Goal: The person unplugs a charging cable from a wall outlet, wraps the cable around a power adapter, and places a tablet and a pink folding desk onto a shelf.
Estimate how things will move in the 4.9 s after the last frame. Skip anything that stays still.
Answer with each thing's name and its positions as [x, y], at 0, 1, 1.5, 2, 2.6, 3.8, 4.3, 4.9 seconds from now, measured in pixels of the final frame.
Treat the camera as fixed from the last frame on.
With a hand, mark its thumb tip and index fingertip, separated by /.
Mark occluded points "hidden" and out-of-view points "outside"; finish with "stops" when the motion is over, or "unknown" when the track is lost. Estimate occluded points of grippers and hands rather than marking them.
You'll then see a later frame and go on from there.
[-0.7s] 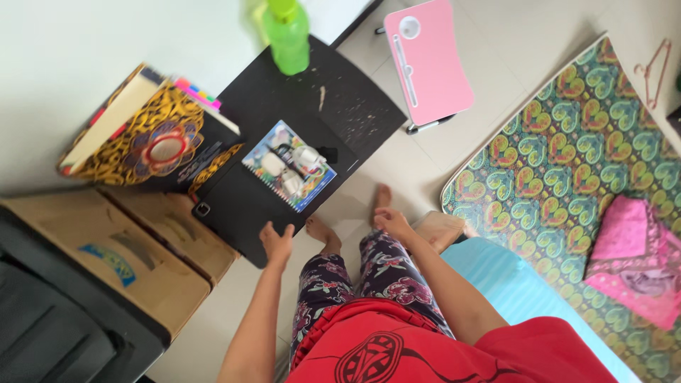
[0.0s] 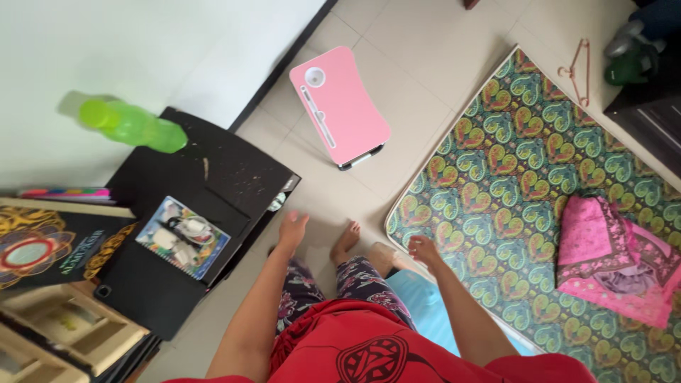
pink folding lap desk: [340, 105] [340, 105] [340, 105] [340, 105] [338, 106] [396, 118] [473, 87] outside
left hand: [307, 215]/[296, 211] [320, 117]/[312, 124] [375, 102]/[369, 114] [392, 115]/[390, 125] [387, 131]/[386, 137] [388, 105]/[391, 115] [492, 40]/[489, 64] outside
right hand: [406, 238]/[406, 234] [420, 100]/[420, 93] [441, 31]/[437, 27] [386, 40]/[381, 37] [344, 57]/[336, 44] [435, 111]/[423, 100] outside outside

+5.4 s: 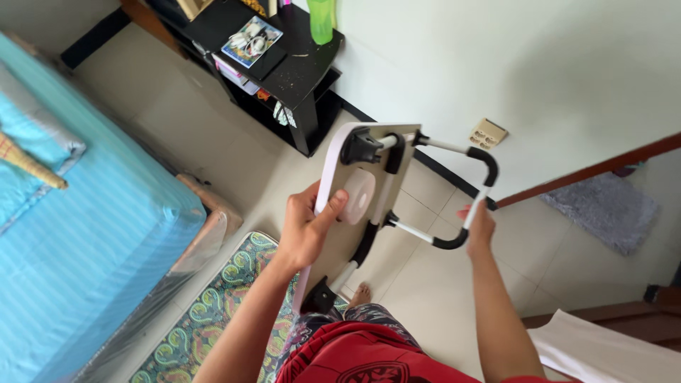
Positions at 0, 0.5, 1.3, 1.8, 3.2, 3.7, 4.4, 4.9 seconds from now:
pink folding lap desk: [358, 213] [308, 209] [216, 145] [174, 94] outside outside outside outside
left hand: [343, 195]/[343, 202] [291, 184]/[294, 189] [225, 140]/[219, 144] [148, 46]/[159, 67] outside outside outside outside
right hand: [483, 201]/[467, 206] [348, 188]/[336, 194] [227, 127]/[237, 155] [192, 53]/[206, 88] outside outside outside outside

